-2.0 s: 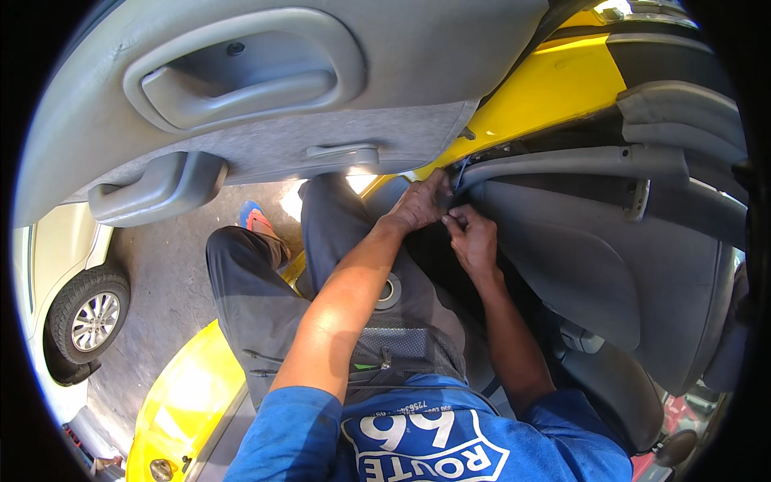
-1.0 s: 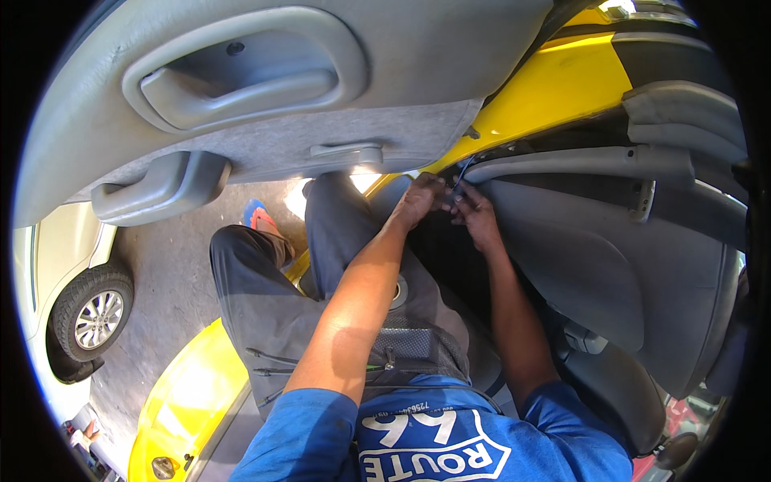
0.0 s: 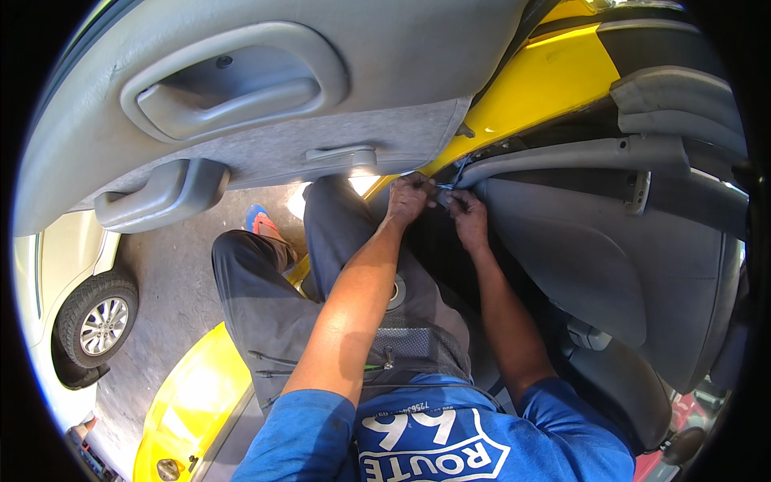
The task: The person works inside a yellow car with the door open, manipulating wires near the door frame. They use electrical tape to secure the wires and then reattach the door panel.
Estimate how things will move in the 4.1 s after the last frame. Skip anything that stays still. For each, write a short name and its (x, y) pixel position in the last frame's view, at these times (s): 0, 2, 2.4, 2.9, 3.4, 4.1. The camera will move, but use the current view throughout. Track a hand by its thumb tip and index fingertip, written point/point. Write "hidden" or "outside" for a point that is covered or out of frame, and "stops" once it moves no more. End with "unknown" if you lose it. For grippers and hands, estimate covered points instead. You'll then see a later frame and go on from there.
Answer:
left hand: (434, 182)/(431, 188) (441, 185)/(441, 182) (438, 185)/(436, 177) (440, 188)/(438, 177) (442, 183)/(440, 177) (442, 189)/(446, 183)
right hand: (447, 200)/(447, 195) (455, 190)/(452, 175) (449, 189)/(448, 179) (443, 200)/(443, 188) (453, 190)/(452, 175) (455, 208)/(461, 204)

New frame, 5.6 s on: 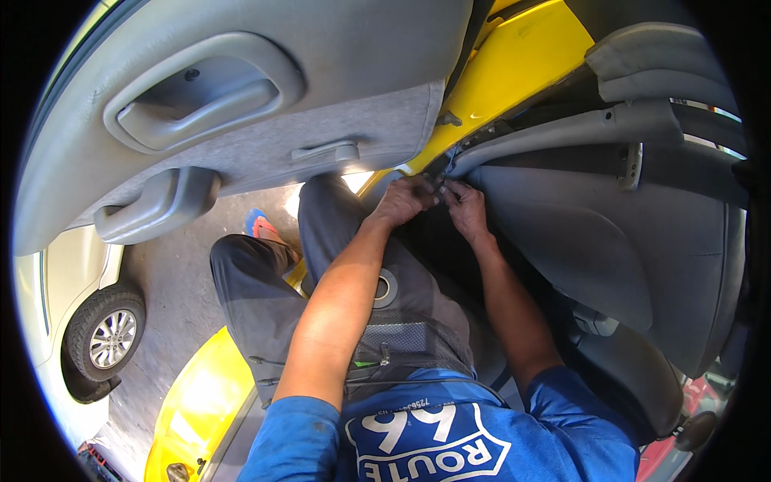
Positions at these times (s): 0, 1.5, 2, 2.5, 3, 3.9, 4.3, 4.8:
left hand: (431, 201)/(429, 193) (432, 185)/(430, 187) (437, 182)/(435, 178) (435, 173)/(438, 176) (435, 175)/(437, 177) (435, 187)/(440, 180) (439, 191)/(444, 183) (430, 195)/(434, 177)
right hand: (444, 190)/(444, 183) (447, 197)/(441, 180) (447, 207)/(440, 182) (452, 184)/(448, 168) (450, 189)/(454, 183) (448, 204)/(455, 199) (440, 210)/(447, 206) (447, 197)/(447, 178)

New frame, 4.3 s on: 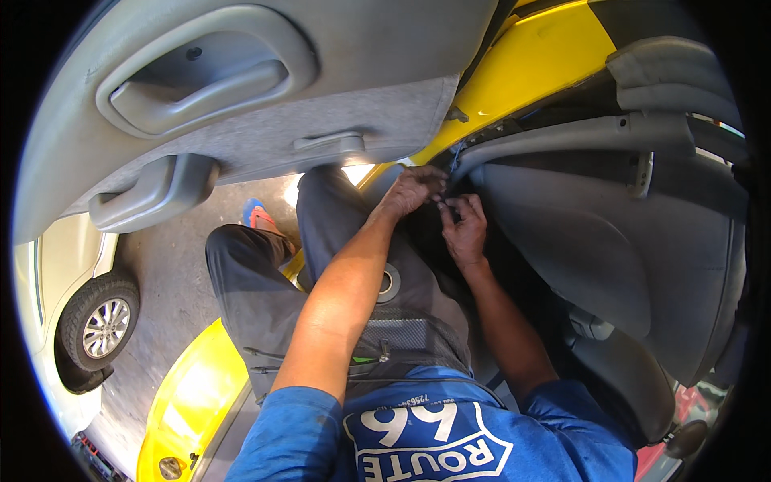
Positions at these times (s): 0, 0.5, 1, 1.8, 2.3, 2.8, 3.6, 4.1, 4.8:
left hand: (441, 187)/(446, 179) (432, 191)/(436, 173) (428, 191)/(428, 182) (423, 173)/(415, 171) (435, 189)/(435, 183) (438, 177)/(436, 176) stops
right hand: (442, 206)/(449, 202) (449, 193)/(449, 174) (442, 186)/(446, 178) (444, 185)/(445, 178) (446, 183)/(446, 176) (446, 189)/(442, 178) (449, 175)/(451, 171) (456, 180)/(457, 175) (462, 186)/(463, 187)

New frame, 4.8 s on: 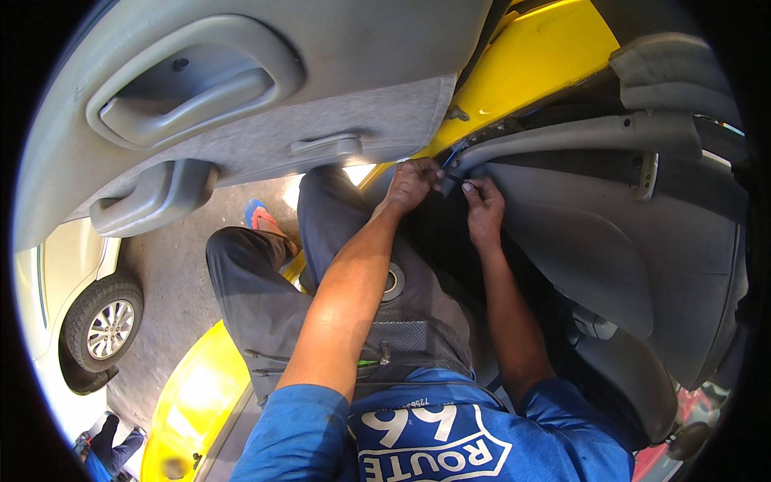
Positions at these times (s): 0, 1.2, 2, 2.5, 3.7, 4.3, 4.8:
right hand: (464, 185)/(465, 186) (449, 190)/(448, 178) (447, 183)/(449, 177) (448, 184)/(446, 174) (456, 179)/(452, 182) (450, 181)/(450, 170) (447, 183)/(448, 175)

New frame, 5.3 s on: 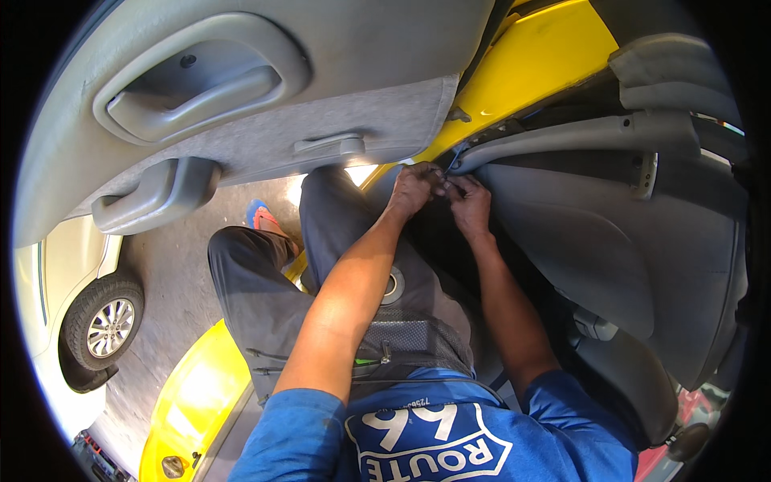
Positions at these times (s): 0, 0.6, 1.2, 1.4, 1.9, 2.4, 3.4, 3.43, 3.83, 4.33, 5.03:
right hand: (449, 185)/(448, 179) (447, 186)/(447, 180) (460, 184)/(458, 177) (453, 185)/(452, 178) (452, 186)/(454, 184) (451, 199)/(452, 190) (459, 192)/(456, 180) (457, 188)/(456, 178) (450, 172)/(455, 171) (452, 174)/(454, 173) (459, 173)/(456, 172)

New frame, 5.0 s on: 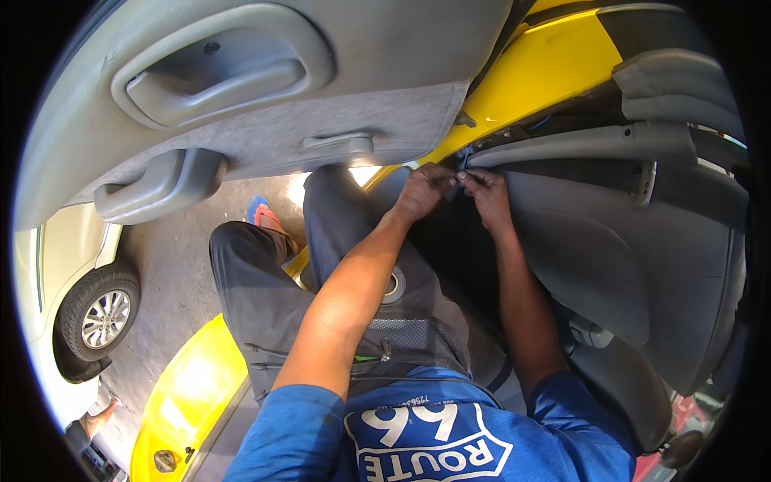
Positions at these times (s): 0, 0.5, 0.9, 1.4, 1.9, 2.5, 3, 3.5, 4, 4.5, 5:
black electrical tape roll: (452, 190) (451, 192) (450, 191) (447, 190) (450, 189) (450, 190) (447, 187) (475, 208) (463, 183) (469, 230) (477, 211)
left hand: (448, 183)/(450, 174) (449, 182)/(449, 182) (447, 175)/(446, 184) (444, 181)/(444, 177) (440, 182)/(439, 179) (444, 182)/(445, 175) (447, 182)/(443, 174) (443, 173)/(439, 165) (452, 170)/(450, 168) (463, 165)/(458, 157) (464, 168)/(461, 152)
right hand: (461, 177)/(459, 177) (456, 180)/(457, 177) (455, 184)/(457, 182) (446, 212)/(445, 183) (458, 196)/(458, 182) (454, 187)/(457, 182) (449, 193)/(450, 178) (469, 206)/(471, 195) (460, 174)/(464, 161) (465, 229)/(464, 216) (477, 208)/(477, 198)

